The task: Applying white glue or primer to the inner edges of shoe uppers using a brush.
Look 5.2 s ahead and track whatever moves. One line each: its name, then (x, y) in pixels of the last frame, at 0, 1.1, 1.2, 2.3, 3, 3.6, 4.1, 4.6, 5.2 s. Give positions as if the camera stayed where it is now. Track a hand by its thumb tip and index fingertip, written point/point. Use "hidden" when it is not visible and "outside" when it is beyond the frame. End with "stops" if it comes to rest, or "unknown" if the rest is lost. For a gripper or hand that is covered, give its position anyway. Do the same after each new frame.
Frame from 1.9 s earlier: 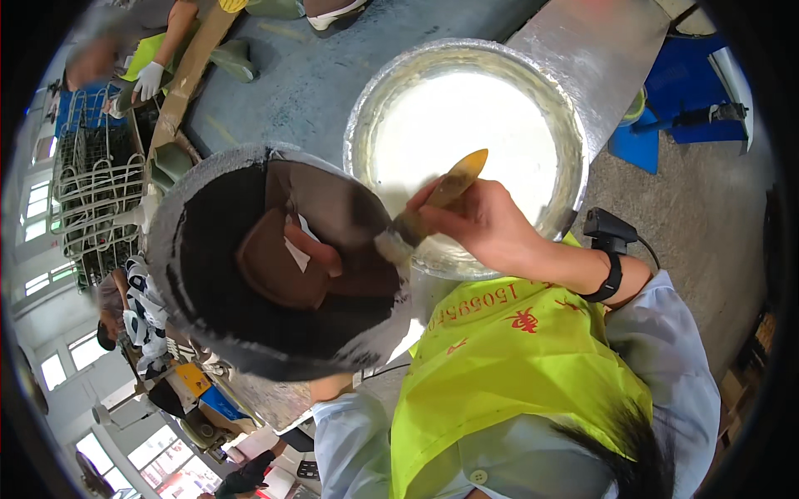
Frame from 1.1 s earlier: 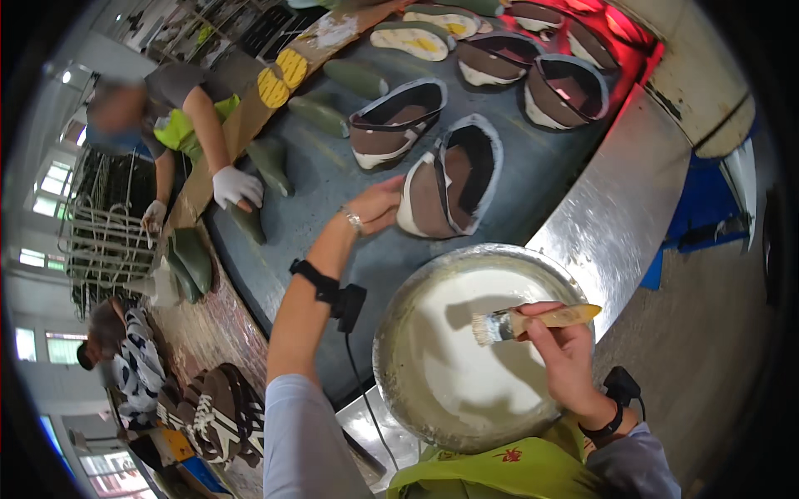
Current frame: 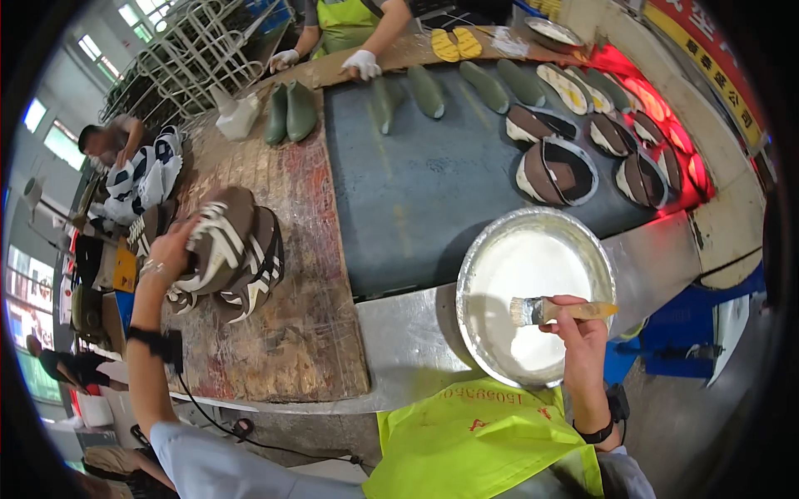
wooden-handled glue brush: (562, 311) (540, 285) (534, 287) (536, 305) (529, 314) (529, 301) (526, 303) (568, 268) (568, 259)
brown shoe upper with white stripes: (215, 240) (504, 323) (498, 326) (482, 284) (476, 253) (457, 260) (473, 255) (474, 159) (484, 134)
left hand: (182, 247)/(197, 214) (438, 352)/(450, 333) (431, 350)/(444, 335) (429, 321)/(428, 305) (385, 272)/(417, 265) (396, 266)/(398, 245) (418, 280)/(401, 256) (448, 179)/(456, 179) (444, 171)/(446, 167)
right hand: (564, 309)/(557, 299) (534, 287)/(529, 279) (528, 288)/(528, 277) (536, 303)/(529, 296) (523, 318)/(518, 313) (523, 306)/(515, 297) (523, 293)/(522, 283) (564, 271)/(561, 258) (567, 258)/(562, 249)

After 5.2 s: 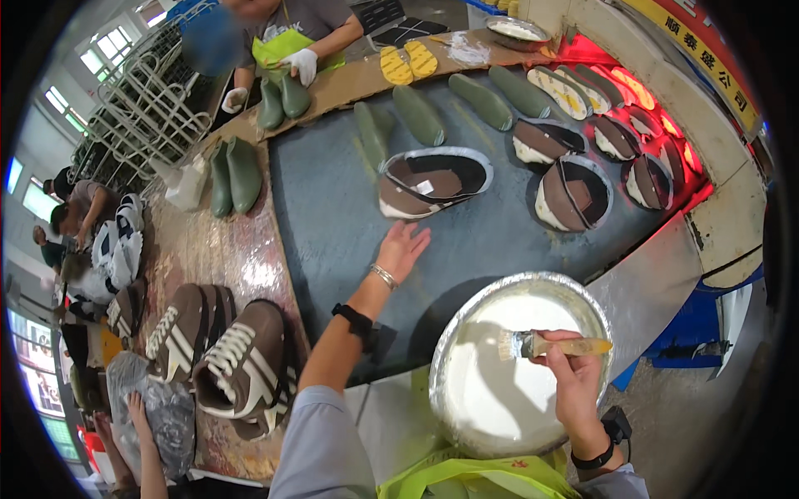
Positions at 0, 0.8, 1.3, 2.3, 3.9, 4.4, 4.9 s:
wooden-handled glue brush: (554, 346) (558, 395) (510, 355) (529, 399) (515, 393) (493, 437) (512, 395)
brown shoe upper with white stripes: (243, 359) (245, 365) (294, 401) (412, 440) (460, 379) (396, 386) (407, 368)
left hand: (407, 227)/(410, 220) (222, 371)/(244, 331) (256, 433)/(252, 415) (368, 420)/(369, 394) (398, 385)/(406, 363) (352, 352)/(360, 330) (386, 386)/(375, 363)
right hand: (552, 346)/(547, 334) (562, 397)/(556, 384) (511, 362)/(510, 351) (520, 408)/(516, 401) (506, 400)/(500, 393) (495, 438)/(481, 431) (504, 400)/(503, 391)

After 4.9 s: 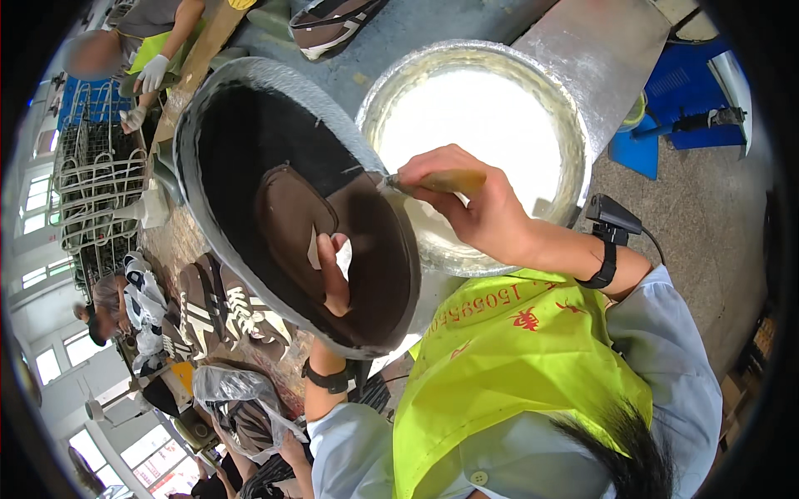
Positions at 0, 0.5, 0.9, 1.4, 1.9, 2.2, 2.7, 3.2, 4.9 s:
wooden-handled glue brush: (431, 182) (445, 215) (482, 147) (526, 101) (513, 106) (512, 135) (499, 179) (445, 145) (472, 191)
brown shoe upper with white stripes: (297, 206) (326, 165) (310, 78) (426, 33) (439, 4) stops
brown shoe upper with white stripes: (253, 314) (253, 314) (253, 314) (253, 314) (253, 314) (223, 327) (235, 377) (284, 362) (352, 271)
left hand: (331, 240)/(318, 226) (313, 209)/(310, 195) (271, 132)/(248, 110) (378, 52)/(388, 50) (240, 276)/(242, 238) (282, 346)/(246, 290) (274, 355)/(247, 341) (316, 361)/(299, 355) (340, 277)/(347, 267)
right hand: (428, 193)/(412, 181) (441, 228)/(429, 228) (478, 154)/(458, 143) (528, 98)/(516, 93) (522, 101)/(507, 94) (521, 129)/(507, 115) (509, 173)/(488, 155) (441, 155)/(439, 147) (465, 202)/(457, 199)

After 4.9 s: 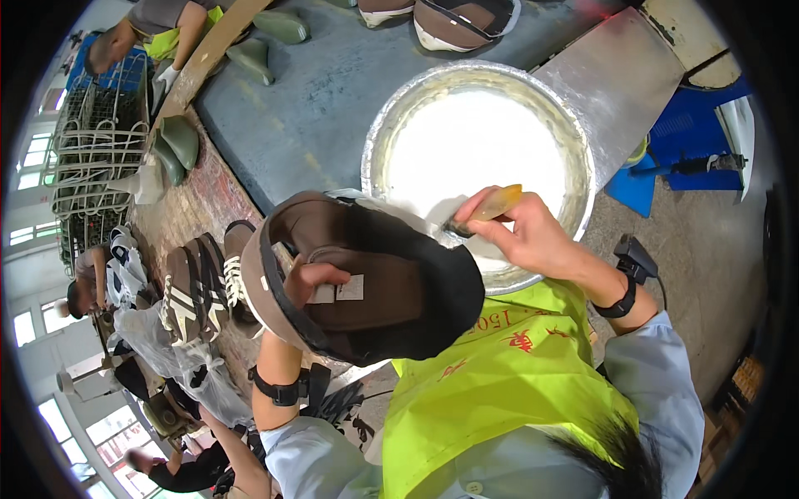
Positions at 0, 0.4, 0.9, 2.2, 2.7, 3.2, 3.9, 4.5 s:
wooden-handled glue brush: (481, 212) (460, 187) (470, 222) (458, 234) (465, 223) (464, 221) (444, 240) (457, 223)
brown shoe upper with white stripes: (362, 277) (348, 287) (346, 262) (346, 203) (350, 206) (349, 207) (290, 269) (262, 257)
left hand: (335, 282)/(342, 273) (328, 284)/(323, 251) (328, 291)/(308, 275) (319, 249)/(322, 234) (356, 241)/(348, 221) (320, 238)/(308, 222) (272, 239)/(254, 226) (279, 237)/(265, 224)
right hand: (472, 222)/(465, 218) (449, 199)/(444, 189) (464, 219)/(451, 222) (453, 245)/(444, 239) (455, 233)/(444, 223) (456, 220)/(446, 212) (443, 250)/(426, 240) (462, 216)/(444, 205)

